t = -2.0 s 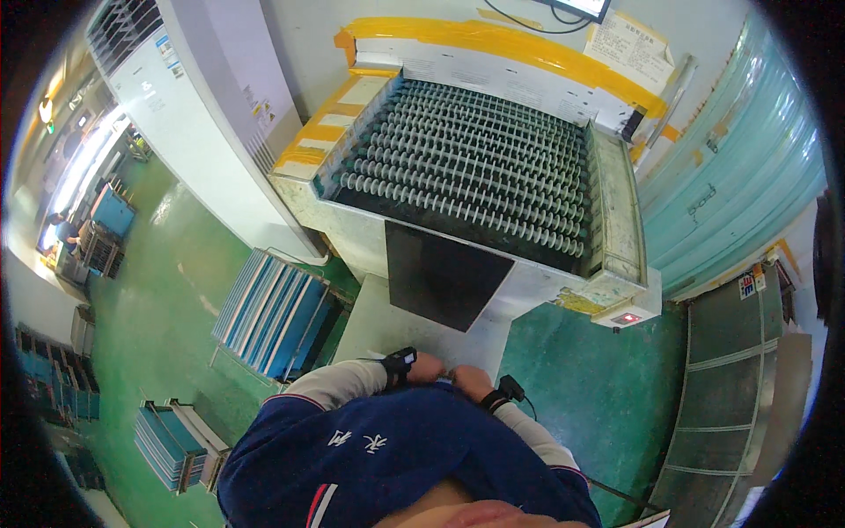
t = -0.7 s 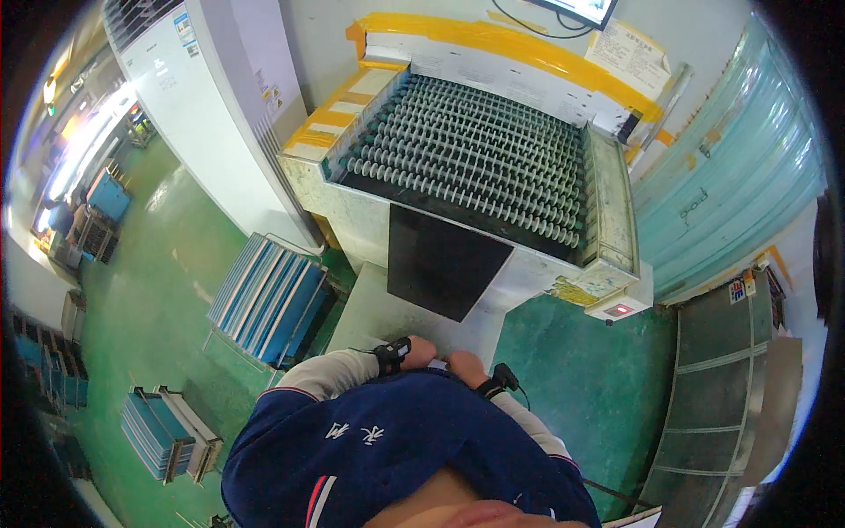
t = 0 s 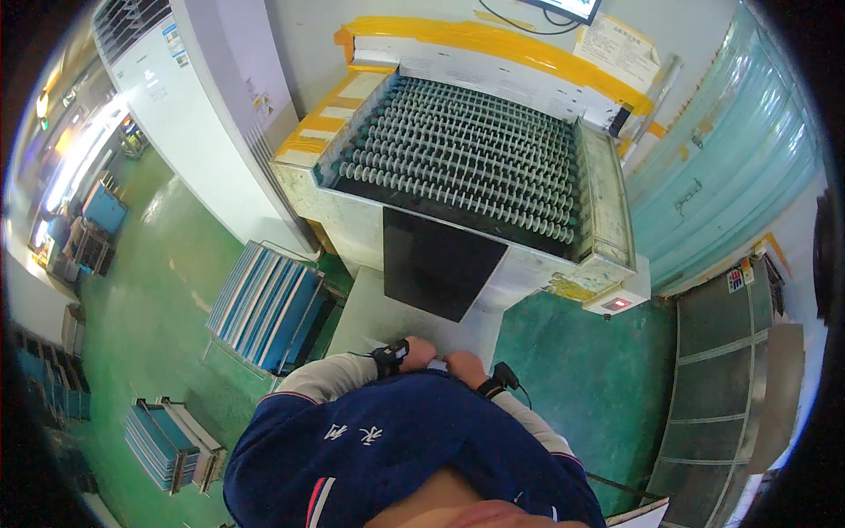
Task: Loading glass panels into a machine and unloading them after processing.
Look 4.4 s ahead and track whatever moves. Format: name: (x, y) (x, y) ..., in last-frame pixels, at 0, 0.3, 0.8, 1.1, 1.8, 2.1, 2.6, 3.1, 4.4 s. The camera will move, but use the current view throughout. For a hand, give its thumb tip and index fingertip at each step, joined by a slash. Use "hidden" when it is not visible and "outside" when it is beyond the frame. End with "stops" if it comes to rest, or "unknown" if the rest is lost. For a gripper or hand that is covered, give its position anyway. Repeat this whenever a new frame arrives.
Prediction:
glossy black panel: (438, 261) (438, 261) (438, 261) (438, 261) (438, 261) (438, 261) (438, 261) (438, 261) (448, 213)
right hand: (449, 367)/(448, 365) (449, 367)/(449, 365) (449, 364)/(452, 364) (450, 365)/(453, 365) (450, 364)/(450, 363) (446, 368)/(449, 366) (478, 315)/(483, 313) (478, 316)/(483, 313) (510, 244)/(514, 259)

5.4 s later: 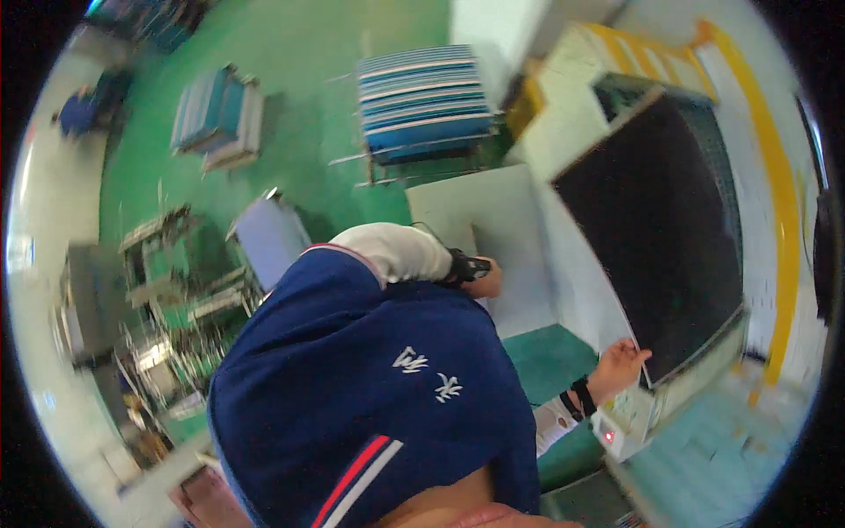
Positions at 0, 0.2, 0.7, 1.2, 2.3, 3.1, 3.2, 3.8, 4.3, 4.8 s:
glossy black panel: (656, 235) (669, 226) (680, 218) (696, 232) (674, 227) (700, 237) stops
thin pale blue sheet: (483, 271) (473, 249) (475, 254) (477, 250) (480, 292) (482, 301) (484, 304) stops
left hand: (468, 280)/(470, 284) (481, 283)/(482, 289) (483, 296)/(484, 296) (481, 293)/(484, 296) (470, 293)/(473, 293) (471, 285)/(471, 288) (474, 285)/(476, 288) (470, 276)/(479, 282) (461, 276)/(471, 281) (474, 274)/(480, 278)
right hand: (649, 356)/(640, 352) (659, 339)/(651, 334) (664, 323)/(659, 311) (674, 326)/(671, 315) (666, 312)/(663, 302) (638, 349)/(635, 337) (613, 368)/(611, 359) (571, 431)/(568, 427) (582, 427)/(579, 416) (586, 425)/(583, 417)

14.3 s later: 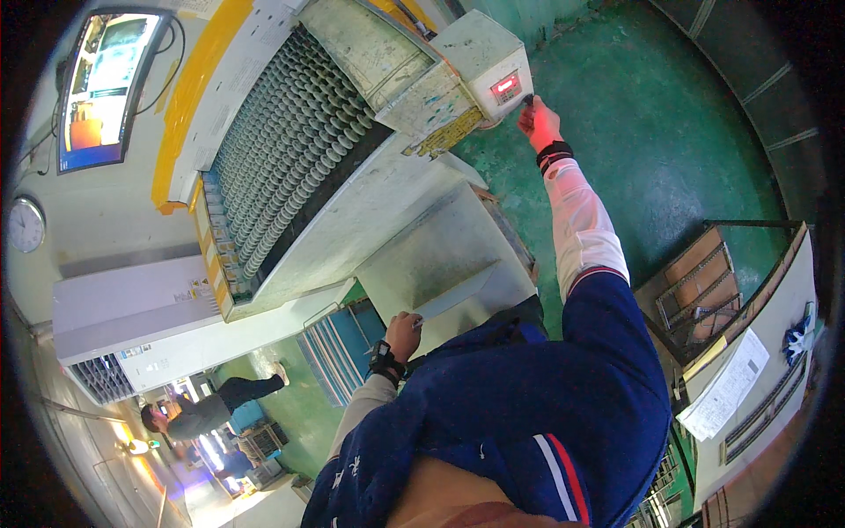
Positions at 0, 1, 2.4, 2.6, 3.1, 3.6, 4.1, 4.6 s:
right hand: (535, 97)/(528, 104) (536, 96)/(529, 105) (537, 96)/(529, 105) (536, 97)/(528, 105) (537, 97)/(530, 105) (537, 96)/(530, 105) (537, 95)/(530, 106) (499, 203)/(505, 212)

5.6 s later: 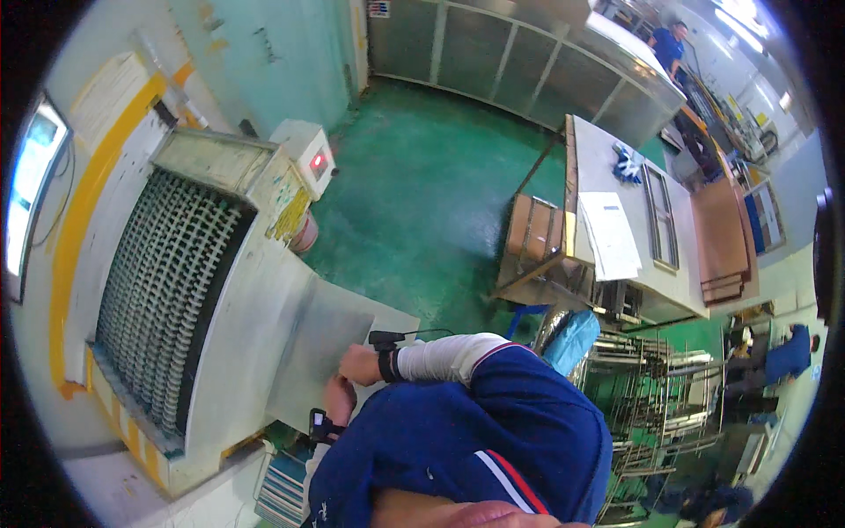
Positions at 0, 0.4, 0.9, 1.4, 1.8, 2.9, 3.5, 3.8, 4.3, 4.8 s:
thin pale blue sheet: (363, 391) (364, 392) (357, 383) (351, 377) (348, 375) (325, 414) (331, 416) (335, 416) (325, 407) (338, 371)
left hand: (349, 383)/(348, 381) (346, 386)/(347, 383) (344, 384)/(344, 380) (343, 383)/(342, 375) (348, 372)/(344, 375) (336, 371)/(333, 372) (338, 372)/(336, 372) (347, 372)/(345, 371) (341, 368)/(338, 367) (333, 365)/(329, 366)
right hand: (357, 379)/(354, 373) (355, 371)/(357, 370) (350, 368)/(351, 367) (347, 365)/(345, 363) (345, 354)/(344, 351) (339, 371)/(335, 365) (339, 369)/(335, 365) (344, 363)/(341, 359) (340, 358)/(337, 353) (335, 356)/(328, 351)

